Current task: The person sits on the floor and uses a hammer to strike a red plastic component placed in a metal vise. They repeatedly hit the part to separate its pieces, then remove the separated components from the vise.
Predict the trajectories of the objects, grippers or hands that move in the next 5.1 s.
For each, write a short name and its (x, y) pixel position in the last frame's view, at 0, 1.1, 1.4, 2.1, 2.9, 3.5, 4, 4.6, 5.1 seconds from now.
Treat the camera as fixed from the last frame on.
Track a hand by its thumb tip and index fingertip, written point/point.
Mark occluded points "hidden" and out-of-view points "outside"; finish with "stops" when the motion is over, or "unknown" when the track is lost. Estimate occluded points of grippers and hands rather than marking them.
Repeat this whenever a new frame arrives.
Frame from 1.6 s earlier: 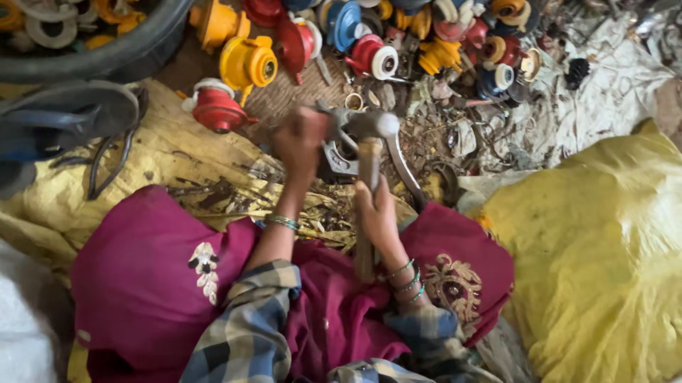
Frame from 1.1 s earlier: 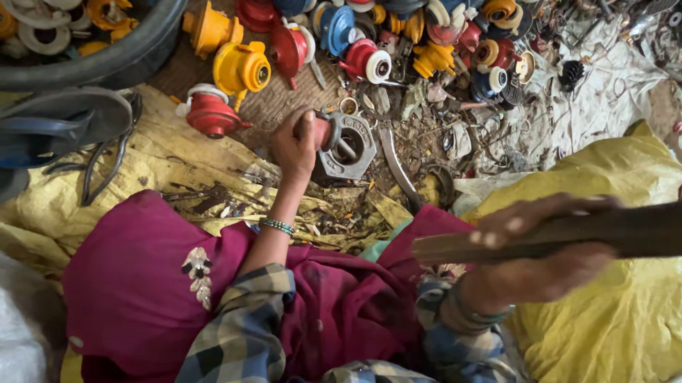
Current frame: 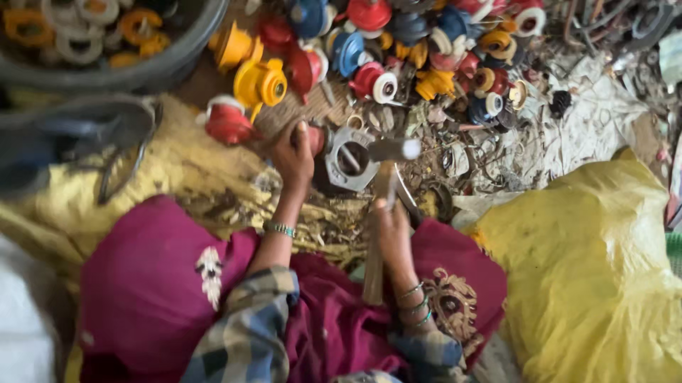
wooden-handled hammer: (385, 194) (379, 192) (372, 193) (358, 201) stops
dark red regulator with grey collar: (313, 139) (323, 129) (320, 122) (346, 133) (356, 129) (347, 143) (294, 122) (279, 127) (265, 132)
left hand: (304, 124)/(305, 118) (325, 120)/(311, 109) (327, 117)/(313, 104) (318, 127)/(331, 120) (331, 151)/(331, 133) (337, 155)/(335, 142) (302, 140)/(284, 123) (282, 138)/(280, 132) (315, 140)/(309, 122)
right hand: (379, 195)/(375, 198) (386, 181)/(372, 189) (377, 184)/(363, 192) (334, 174)/(371, 134) (338, 179)/(354, 148) (334, 181)/(349, 160) (326, 186)/(331, 167) (333, 182)/(335, 165) (365, 93)/(394, 54)

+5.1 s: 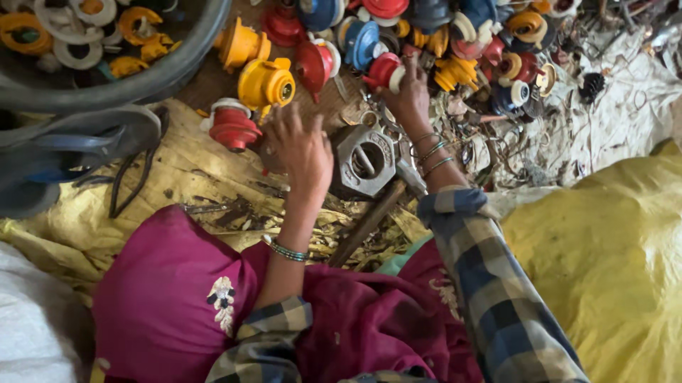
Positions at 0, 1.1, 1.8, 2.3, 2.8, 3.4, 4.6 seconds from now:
wooden-handled hammer: (378, 213) (378, 213) (377, 205) (413, 205) (389, 190) (413, 186) (500, 196)
red regulator with white collar: (386, 72) (360, 144) (343, 141) stops
left hand: (323, 136)/(318, 117) (359, 137)/(344, 116) (353, 125)/(326, 104) (336, 120)/(328, 105) (329, 116)/(325, 102) (329, 116)/(323, 99) (329, 118)/(321, 105)
right hand: (376, 85)/(408, 43) (396, 169)/(386, 162) (371, 187)/(367, 190) (400, 193)/(397, 192) (372, 196)/(387, 176) (390, 197)/(406, 177) (444, 214)/(462, 195)

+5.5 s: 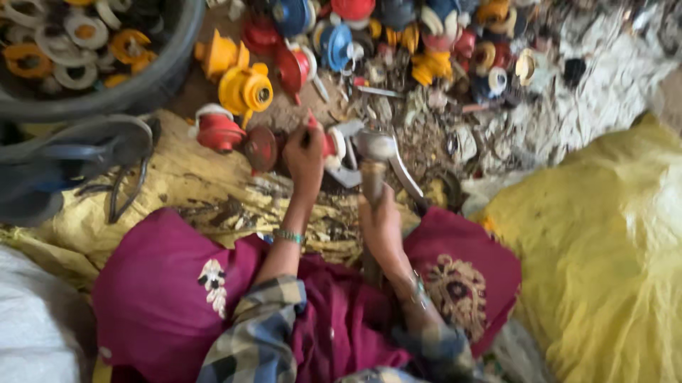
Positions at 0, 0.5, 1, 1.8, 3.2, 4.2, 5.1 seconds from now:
wooden-handled hammer: (373, 186) (369, 182) (390, 200) (368, 202) stops
dark red regulator with grey collar: (263, 148) (263, 148) (263, 148) (263, 148) (259, 99) (167, 120) (167, 120)
red regulator with white collar: (326, 144) (327, 147) (330, 144) (311, 117) (303, 135) (341, 151) (310, 138)
left hand: (315, 126)/(312, 114) (322, 130)/(314, 115) (325, 125)/(308, 107) (326, 118)/(299, 88) (259, 118)/(247, 80) (357, 153)/(348, 123) (297, 112)/(306, 125)
right hand: (362, 188)/(377, 170) (359, 193)/(370, 179) (398, 181)/(384, 183) (366, 160)/(362, 161) (308, 155)/(306, 124) (357, 154)/(344, 153) (368, 197)/(370, 189)

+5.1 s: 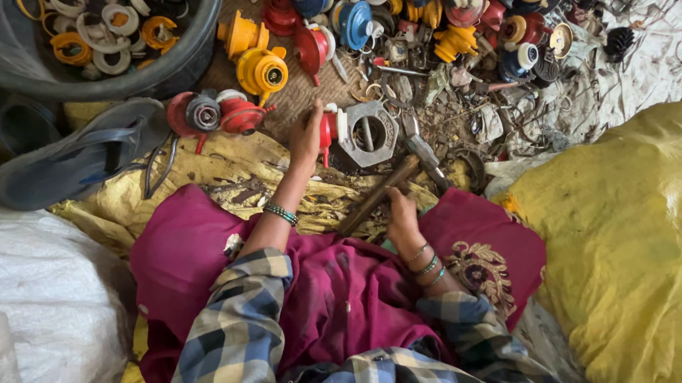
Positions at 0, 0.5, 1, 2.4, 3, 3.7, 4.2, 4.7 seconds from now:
wooden-handled hammer: (389, 187) (389, 186) (412, 178) (380, 159) (380, 160) (379, 164) (466, 152) (516, 155)
red regulator with white collar: (330, 128) (339, 126) (342, 125) stops
left hand: (318, 102)/(327, 115) (345, 116)/(337, 103) (336, 103)/(338, 107) (340, 99)/(343, 106) (344, 107)/(343, 114) (341, 104)/(342, 109) stops
right hand: (389, 187)/(391, 179) (378, 181)/(385, 181) (413, 156)/(406, 157) (376, 177)/(394, 152) (376, 175)/(391, 155) (376, 175)/(389, 153) (431, 165)/(456, 146) (473, 183)/(494, 161)

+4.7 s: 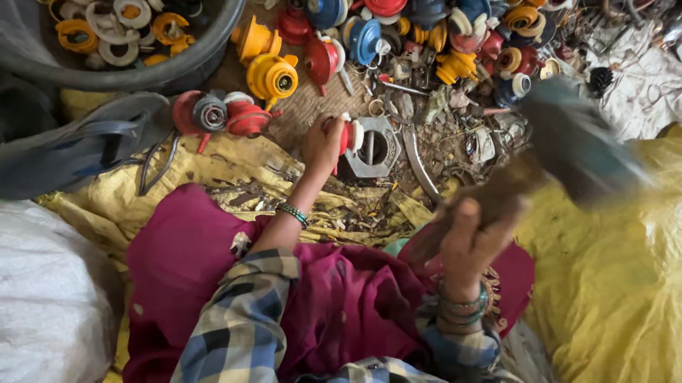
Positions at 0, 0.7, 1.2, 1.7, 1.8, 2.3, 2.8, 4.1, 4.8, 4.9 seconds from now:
wooden-handled hammer: (517, 181) (512, 178) (395, 173) (380, 171) (395, 174) (435, 181) (626, 223) (577, 170) (547, 171) (634, 214)
left hand: (341, 118)/(336, 122) (337, 112)/(336, 115) (345, 116)/(340, 122) (338, 114)/(338, 120) (338, 111)/(338, 117) (333, 115)/(334, 118) (331, 115)/(333, 122) (325, 106)/(329, 117) (330, 109)/(329, 116) (334, 113)/(332, 119)
right hand: (469, 203)/(489, 183) (465, 200)/(487, 182) (387, 184)/(393, 174) (373, 181)/(384, 172) (387, 183)/(394, 175) (411, 180)/(424, 169) (562, 249)/(570, 211) (510, 197)/(509, 186) (505, 197)/(498, 187) (583, 225)/(574, 192)

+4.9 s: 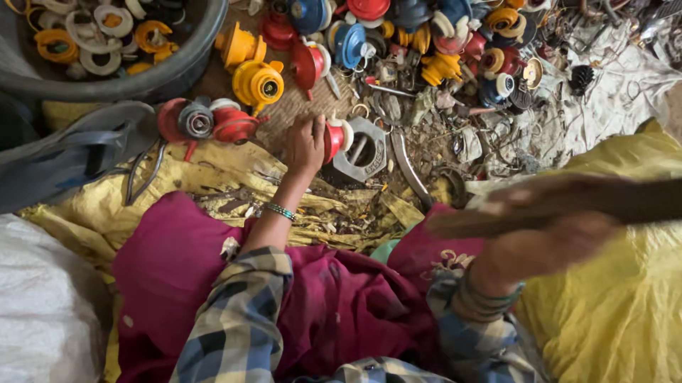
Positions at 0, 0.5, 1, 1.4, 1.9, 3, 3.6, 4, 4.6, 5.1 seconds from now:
wooden-handled hammer: (607, 205) (391, 178) (523, 178) (397, 178) (436, 179) (521, 173) (401, 179) (391, 183) (366, 214) (366, 214)
red regulator with white collar: (335, 139) (319, 137) (337, 140) (337, 141) (337, 143) (338, 140) (316, 135) (323, 130) (339, 150) (373, 154)
left hand: (321, 117)/(320, 123) (308, 110)/(308, 118) (321, 112)/(323, 121) (321, 111)/(322, 119) (325, 116)/(324, 125) (321, 113)/(321, 124) (292, 98)/(300, 116) (286, 95)/(328, 105) (307, 110)/(350, 121) (367, 157)/(371, 128)
right hand: (561, 217)/(552, 186) (389, 189)/(386, 189) (480, 211)/(478, 190) (391, 178)/(391, 181) (407, 183)/(411, 176) (481, 207)/(478, 193) (399, 184)/(394, 188) (383, 185)/(392, 191) (356, 187)/(385, 135) (373, 174)/(395, 138)

